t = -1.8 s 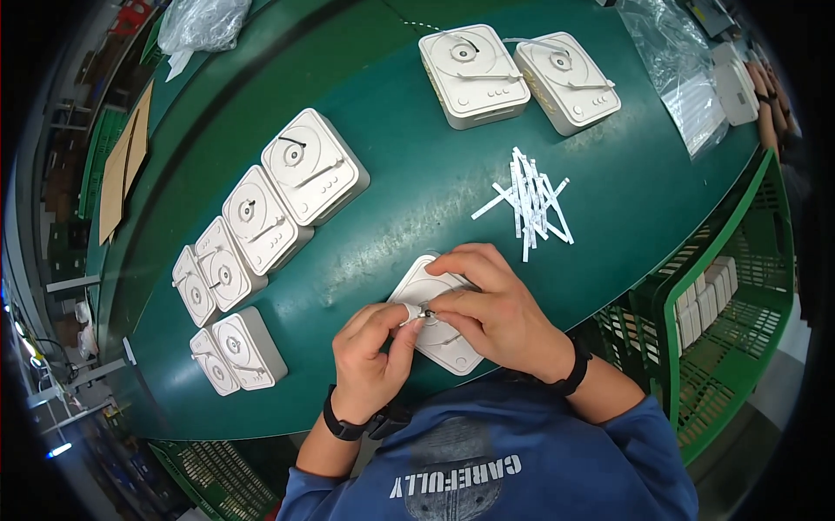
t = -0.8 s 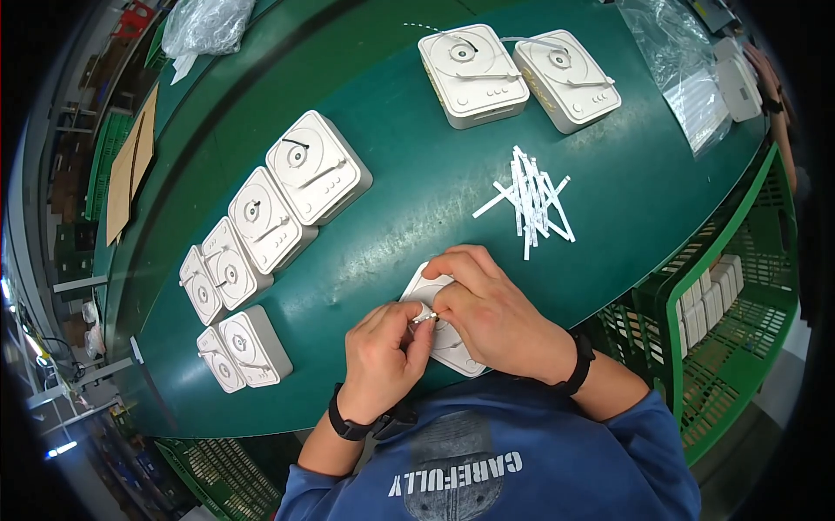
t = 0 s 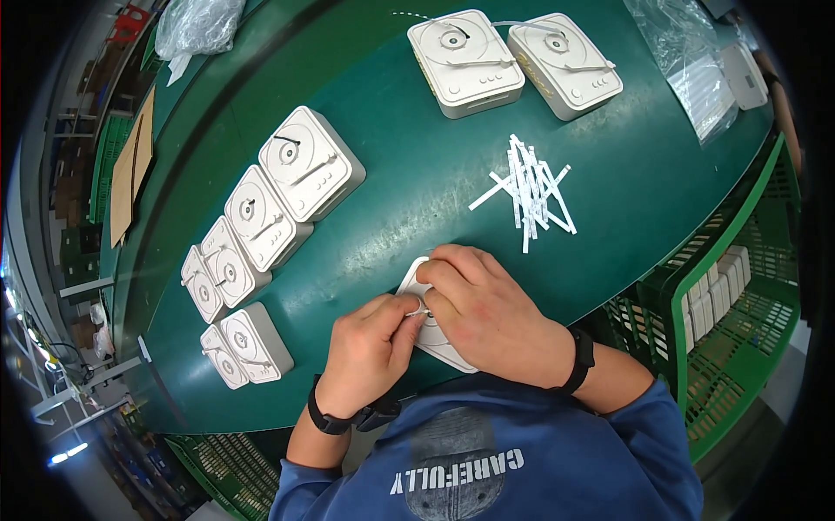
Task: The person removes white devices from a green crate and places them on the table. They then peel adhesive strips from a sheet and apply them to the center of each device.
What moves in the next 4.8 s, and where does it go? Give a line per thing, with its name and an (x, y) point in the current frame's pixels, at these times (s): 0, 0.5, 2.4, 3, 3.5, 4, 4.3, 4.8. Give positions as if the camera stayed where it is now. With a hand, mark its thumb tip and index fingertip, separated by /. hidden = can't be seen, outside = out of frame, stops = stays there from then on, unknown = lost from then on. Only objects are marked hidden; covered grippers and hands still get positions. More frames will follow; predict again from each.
white turntable-style device: (441, 315) (439, 315) (423, 254) (379, 85) stops
white turntable-style device: (311, 164) (311, 164) (311, 164) (329, 178) (396, 288) stops
white adhesive strip: (415, 313) (416, 309) (376, 293) (310, 65) stops
white adhesive strip: hidden hidden hidden hidden (563, 203) (511, 260) (452, 348) (437, 342)
left hand: (419, 319)/(416, 311) (418, 316)/(412, 309) (338, 229)/(314, 199) (368, 253)/(341, 221) (423, 346)/(407, 333) (448, 343)/(434, 337) (446, 359)/(439, 357) (437, 350)/(426, 344)
right hand: (442, 317)/(435, 297) (443, 316)/(437, 299) (459, 323)/(440, 250) (579, 198)/(579, 180) (595, 212)/(597, 209) (557, 280)/(562, 269) (465, 345)/(459, 338) (455, 344)/(448, 336)

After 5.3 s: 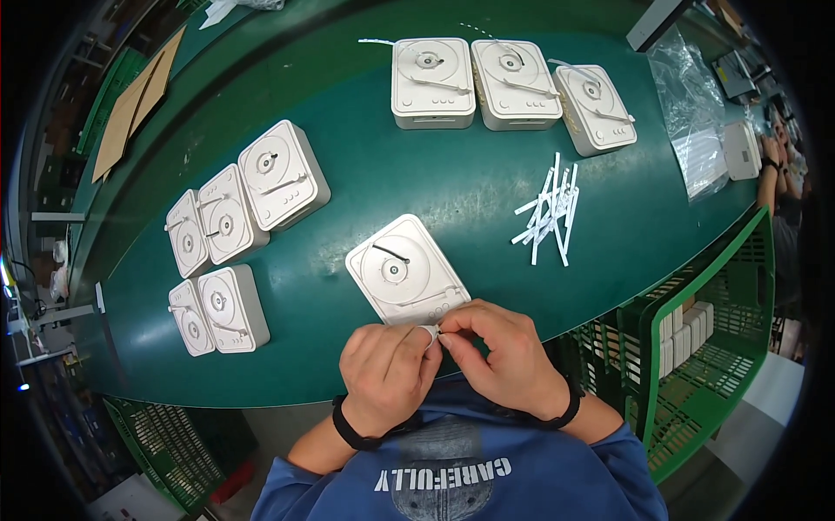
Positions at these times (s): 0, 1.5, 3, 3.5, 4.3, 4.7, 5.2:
white turntable-style device: (406, 274) (403, 284) (443, 303) stops
white adhesive strip: (437, 332) (372, 281) (435, 289) (436, 290) (435, 298) (434, 299) (378, 263)
left hand: (430, 339)/(425, 333) (382, 286)/(378, 275) (427, 303)/(423, 291) (428, 308)/(424, 294) (423, 309)/(430, 297) (420, 305)/(428, 294) (439, 359)/(433, 349)
right hand: (448, 335)/(451, 330) (406, 262)/(400, 244) (460, 299)/(453, 287) (461, 304)/(455, 290) (456, 305)/(455, 297) (450, 300)/(449, 294) (557, 261)/(567, 252)

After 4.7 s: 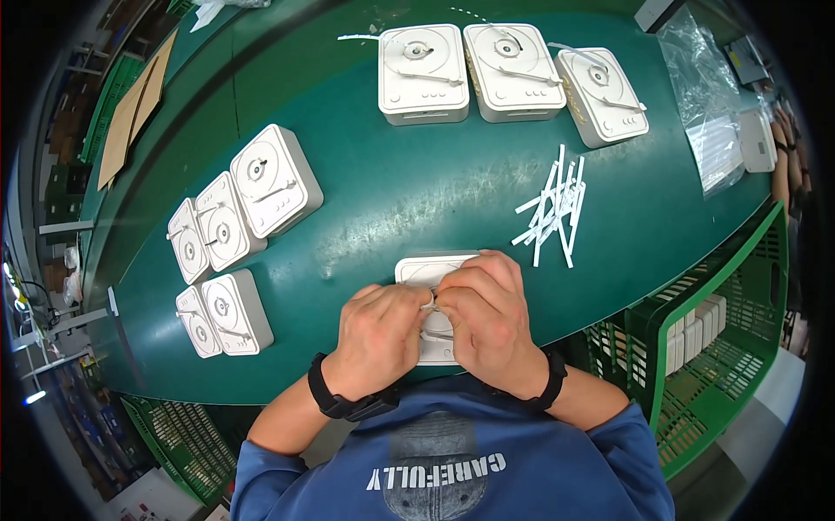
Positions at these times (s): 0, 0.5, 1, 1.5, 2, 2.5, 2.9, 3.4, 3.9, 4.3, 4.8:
white turntable-style device: (438, 310) (441, 303) (393, 218) (349, 113) (380, 114) stops
white turntable-style device: (275, 181) (275, 181) (275, 181) (275, 181) (275, 181) (275, 181) (275, 181) (315, 234) (443, 307) stops
white adhesive strip: (429, 305) (372, 268) (336, 181) (288, 101) (316, 95) stops
white adhesive strip: hidden hidden (572, 275) (554, 289) (509, 273) (414, 307) (342, 326) (299, 340) (411, 330) (413, 331) (425, 339)
left hand: (419, 307)/(424, 297) (437, 362)/(429, 353) (408, 286)/(403, 262) (367, 159)/(363, 131) (408, 248)/(394, 220) (409, 300)/(398, 277) (342, 318)/(329, 304) (292, 322)/(287, 309) (415, 335)/(410, 323) (425, 340)/(415, 327) (422, 341)/(409, 331)
right hand: (448, 303)/(446, 298) (563, 262)/(574, 253) (583, 294)/(589, 295) (572, 318)/(579, 319) (529, 311)/(534, 312) (440, 331)/(445, 325) (379, 279)/(371, 256) (353, 276)/(326, 250) (461, 341)/(454, 316) (436, 339)/(432, 332) (452, 357)/(449, 352)

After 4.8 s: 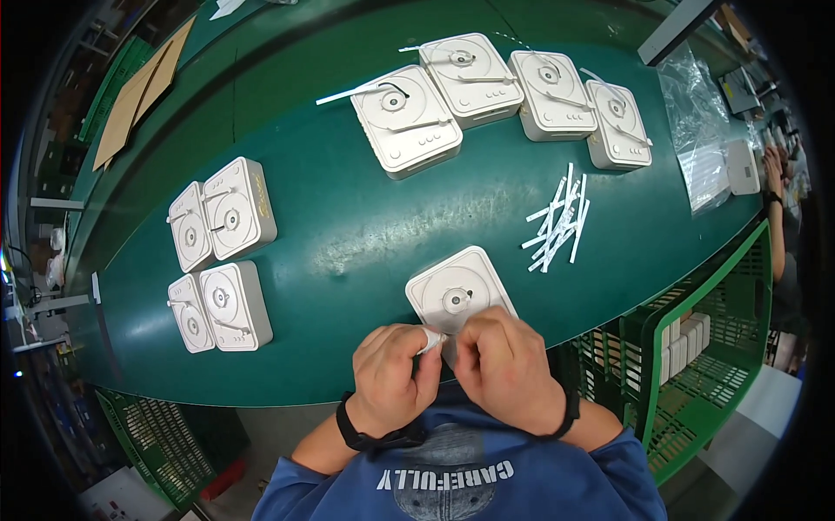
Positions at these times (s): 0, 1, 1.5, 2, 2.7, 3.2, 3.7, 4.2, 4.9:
white turntable-style device: (461, 301) (457, 308) (458, 312) (457, 311) (463, 304) (461, 306) (467, 302) (467, 300) (477, 304)
white adhesive strip: (438, 340) (428, 305) (428, 305) (451, 302) (467, 300) (469, 297) (472, 299) (475, 297) (477, 295)
left hand: (435, 343)/(426, 330) (434, 316)/(428, 305) (425, 315)/(421, 303) (430, 314)/(423, 306) (428, 321)/(432, 310) (424, 327)/(437, 306) (429, 320)/(433, 308) (424, 319)/(437, 307) (430, 325)/(434, 315)
right hand: (463, 359)/(464, 352) (468, 304)/(470, 297) (465, 309)/(466, 298) (467, 313)/(464, 303) (468, 316)/(462, 309) (464, 318)/(462, 308) (463, 320)/(460, 305) (463, 323)/(460, 307) (492, 305)/(494, 291)

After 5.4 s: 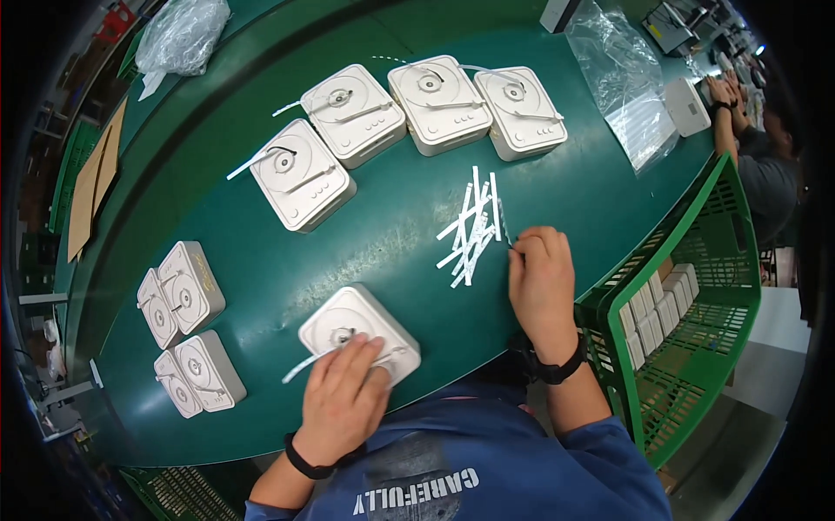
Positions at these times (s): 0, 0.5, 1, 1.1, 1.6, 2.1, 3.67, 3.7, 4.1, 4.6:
white turntable-style device: (359, 339) (251, 215) stops
white turntable-style device: (189, 287) (189, 287) (258, 315) (298, 334) (328, 336) stops
white adhesive strip: (303, 366) (186, 216) stops
white adhesive strip: (505, 224) (539, 218) (425, 278) (410, 299) (380, 361) (389, 369) (380, 382) (381, 382) (385, 390) (287, 357)
left hand: (383, 390)/(384, 375) (265, 270)/(242, 244) (334, 353)/(287, 324) (360, 364)/(319, 333) (379, 370)/(365, 352) (379, 377)/(374, 371) (366, 385)/(366, 381) (366, 386)/(366, 381) (372, 390)/(372, 386) (288, 363)/(282, 356)
right hand: (517, 252)/(523, 242) (548, 244)/(550, 247) (450, 306)/(453, 308) (433, 322)/(437, 323) (405, 380)/(401, 370) (393, 368)/(390, 362) (385, 378)/(384, 384) (386, 379)/(385, 385) (390, 388)/(389, 392) (386, 369)/(374, 348)

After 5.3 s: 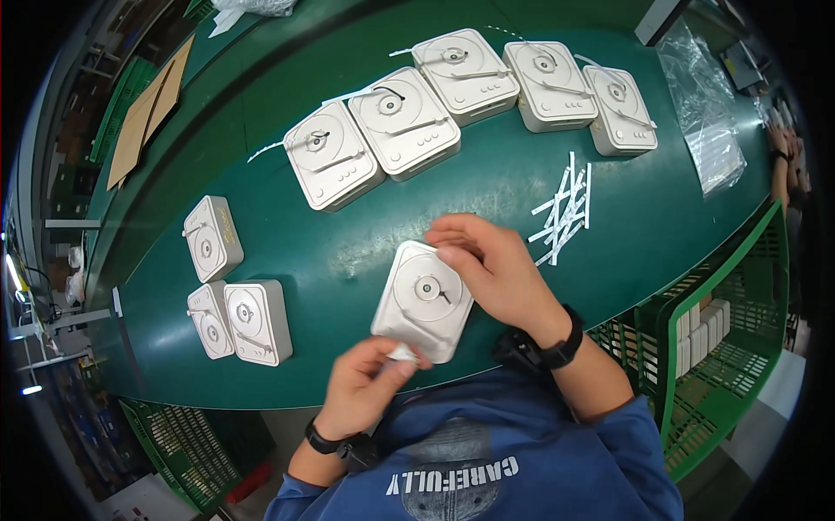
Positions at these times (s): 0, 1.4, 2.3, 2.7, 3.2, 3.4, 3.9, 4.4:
white turntable-style device: (424, 301) (447, 307) stops
white adhesive strip: (403, 357) (427, 304) (433, 302) (433, 301) (438, 299) (438, 299) (438, 301) (382, 287)
left hand: (405, 359)/(409, 349) (421, 309)/(418, 300) (428, 311)/(421, 301) (429, 312)/(426, 301) (427, 310)/(428, 299) (429, 306)/(429, 295) (432, 306)/(435, 295) (454, 351)/(455, 335)
right hand: (441, 255)/(436, 227) (452, 303)/(446, 294) (457, 303)/(451, 292) (463, 312)/(453, 293) (465, 301)/(458, 290) (463, 305)/(457, 293) (461, 308)/(454, 296) (580, 244)/(591, 226)

